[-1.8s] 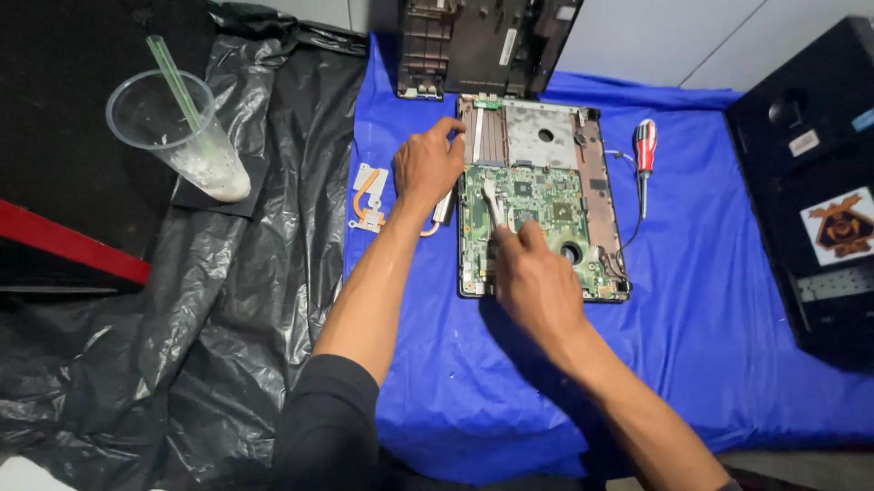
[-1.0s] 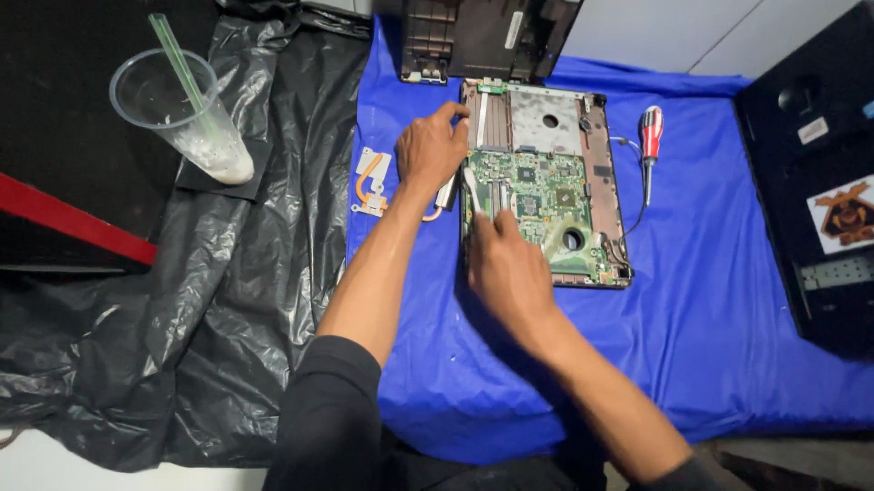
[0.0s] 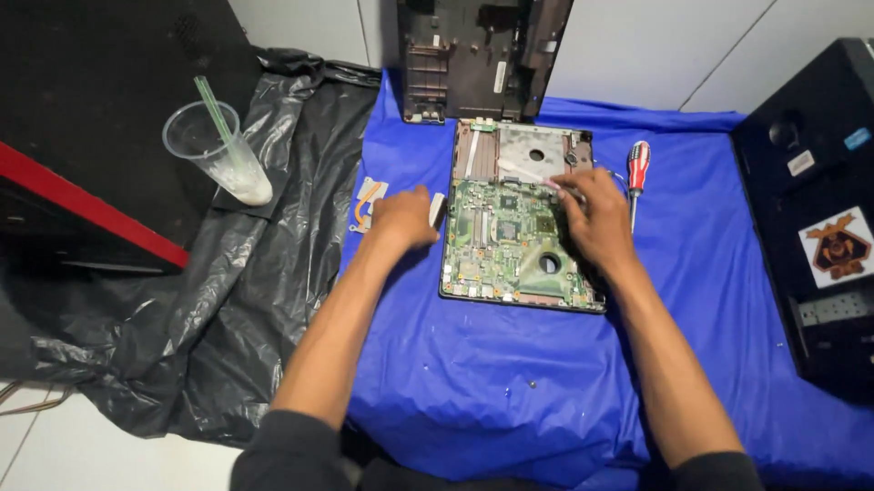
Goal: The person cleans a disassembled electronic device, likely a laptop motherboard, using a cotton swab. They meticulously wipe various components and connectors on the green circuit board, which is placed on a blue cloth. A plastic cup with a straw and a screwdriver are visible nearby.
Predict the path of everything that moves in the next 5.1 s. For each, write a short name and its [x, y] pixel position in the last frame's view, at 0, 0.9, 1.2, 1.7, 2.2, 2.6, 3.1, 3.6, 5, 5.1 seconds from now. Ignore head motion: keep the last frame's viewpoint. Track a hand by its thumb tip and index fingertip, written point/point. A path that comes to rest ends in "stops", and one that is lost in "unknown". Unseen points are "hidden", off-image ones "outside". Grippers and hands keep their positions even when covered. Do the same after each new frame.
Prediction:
white and pink toothbrush: [544, 181] [522, 233] [524, 223] [522, 228] [526, 234] [519, 247] [523, 252] [521, 257] [525, 231] [507, 254]
heatsink with copper pipe: [369, 211] [412, 239] [409, 240] [409, 246] [423, 241] [433, 243] [437, 240] [435, 240] [414, 243] [410, 242]
left hand: [435, 235]/[419, 201] [476, 259]/[463, 235] [472, 261]/[461, 232] [472, 271]/[461, 241] [481, 278]/[476, 248] [491, 290]/[489, 261] [492, 291]/[492, 260] [491, 289]/[490, 260] [479, 276]/[471, 245] [478, 276]/[468, 248]
right hand: [559, 194]/[552, 181] [530, 235]/[530, 232] [533, 228]/[533, 226] [533, 231]/[534, 227] [536, 223]/[544, 224] [522, 238]/[530, 239] [528, 235]/[547, 242] [535, 227]/[549, 239] [553, 205]/[559, 229] [525, 225]/[538, 248]

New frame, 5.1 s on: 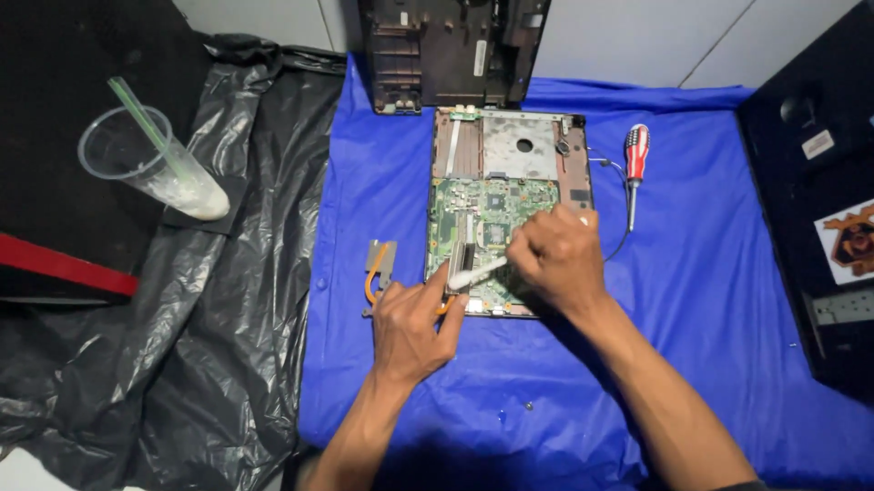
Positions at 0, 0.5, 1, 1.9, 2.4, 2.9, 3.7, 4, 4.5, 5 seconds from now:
white and pink toothbrush: [496, 265] [490, 258] [503, 253] [468, 262] [472, 263] [476, 261] stops
heatsink with copper pipe: [377, 274] [365, 281] [373, 274] [365, 272] [355, 272] [349, 270] [347, 269] [353, 270] [356, 268] [363, 269]
left hand: [463, 296]/[450, 264] [465, 290]/[445, 261] [463, 297]/[442, 264] [450, 289]/[442, 292] [438, 285]/[417, 251] [441, 281]/[417, 246] [436, 283]/[416, 252] [442, 285]/[424, 251] [441, 285]/[428, 251] [448, 290]/[437, 259]
right hand: [515, 231]/[530, 255] [511, 224]/[530, 253] [524, 223]/[534, 255] [480, 257]/[497, 267] [486, 260]/[501, 269] [491, 257]/[507, 266] [499, 254]/[514, 260] [496, 254]/[512, 260] [496, 252]/[512, 260] [493, 255]/[509, 267]

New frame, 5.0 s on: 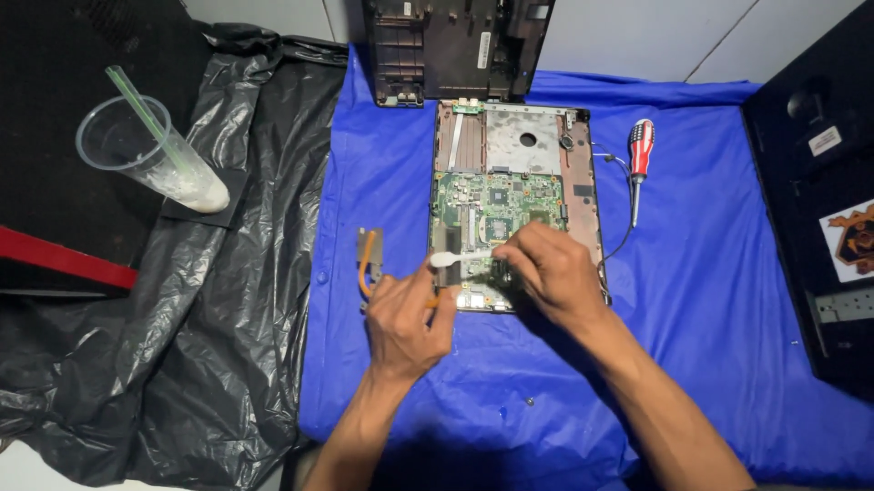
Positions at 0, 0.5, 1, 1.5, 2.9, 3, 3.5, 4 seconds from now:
white and pink toothbrush: [483, 254] [484, 249] [496, 241] [506, 231] [496, 256] [532, 226] [547, 203] [540, 263]
heatsink with copper pipe: [366, 263] [364, 263] [368, 264] [365, 265] [462, 288] [450, 273] [436, 265] [325, 251]
left hand: [451, 285]/[441, 254] [453, 283]/[436, 251] [452, 283]/[438, 247] [452, 284]/[435, 247] [438, 291]/[487, 267] [426, 285]/[469, 252] [418, 293]/[458, 306] [408, 261]/[393, 239]
right hand: [496, 250]/[512, 263] [501, 248]/[518, 261] [508, 238]/[528, 244] [523, 226]/[541, 247] [518, 256]/[524, 260] [550, 230]/[551, 239] [564, 209]/[579, 221] [553, 218]/[577, 232]

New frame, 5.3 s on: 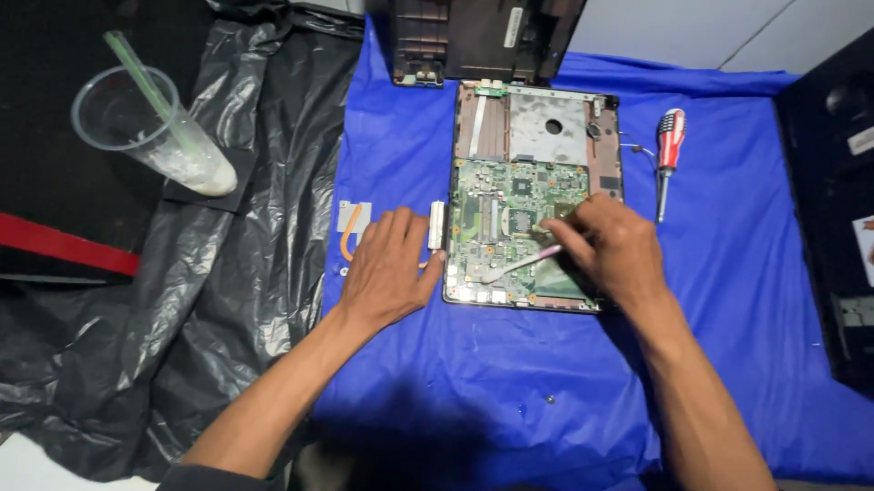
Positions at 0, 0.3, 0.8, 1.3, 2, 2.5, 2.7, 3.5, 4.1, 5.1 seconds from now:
white and pink toothbrush: [533, 258] [538, 248] [514, 257] [509, 262] [523, 280] [493, 305] [489, 315] [513, 299] [472, 337] [529, 268]
left hand: [441, 254]/[428, 229] [443, 256]/[427, 226] [446, 259]/[438, 231] [443, 260]/[438, 231] [444, 261]/[436, 233] [449, 265]/[429, 242] [450, 266]/[432, 240] [447, 272]/[433, 239] [437, 259]/[429, 240] [441, 264]/[434, 238]
right hand: [549, 227]/[575, 234] [556, 219]/[589, 229] [537, 242]/[565, 257] [530, 231]/[558, 250] [547, 270]/[563, 260] [491, 388]/[493, 320] [483, 388]/[485, 321] [541, 310]/[534, 301] [467, 386]/[484, 353] [564, 297]/[545, 274]

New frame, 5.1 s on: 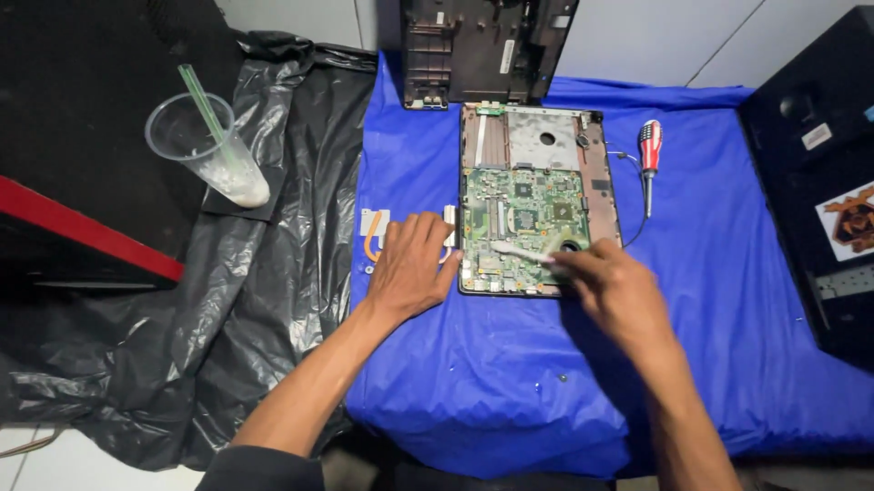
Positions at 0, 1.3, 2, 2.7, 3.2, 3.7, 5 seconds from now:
white and pink toothbrush: [537, 256] [577, 285] [579, 303] [572, 255] [574, 231] [593, 222] [629, 190]
right hand: [570, 280]/[551, 260] [624, 308]/[592, 282] [605, 338]/[588, 313] [595, 267]/[583, 258] [585, 234]/[578, 226] [604, 223]/[602, 217] [645, 197]/[643, 191]

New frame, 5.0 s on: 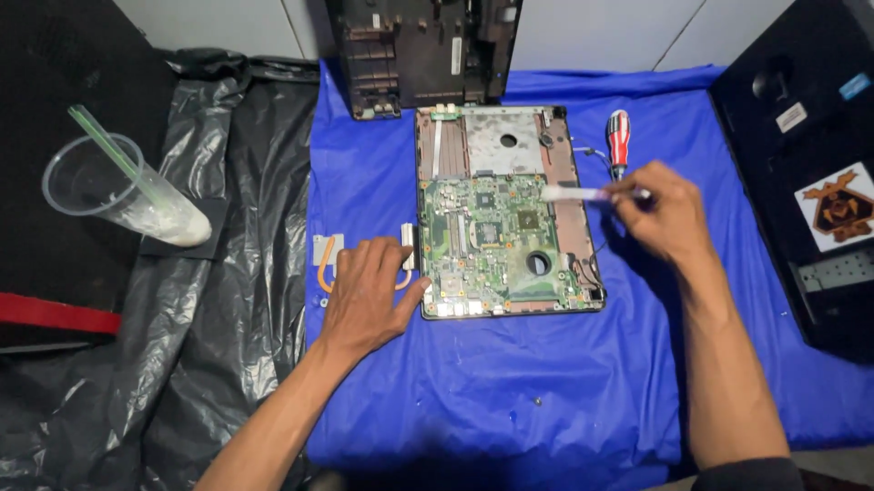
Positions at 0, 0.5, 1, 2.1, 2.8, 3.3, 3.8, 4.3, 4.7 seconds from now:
white and pink toothbrush: [595, 194] [605, 207] [584, 192] [518, 204] [486, 201] [508, 183] [482, 189] [464, 228] [499, 211]
right hand: [613, 200]/[610, 194] [615, 210]/[613, 202] [599, 196]/[596, 191] [530, 239]/[529, 228] [506, 249]/[504, 238] [540, 199]/[520, 181] [515, 207]/[502, 197] [478, 269]/[479, 258] [534, 223]/[516, 214]

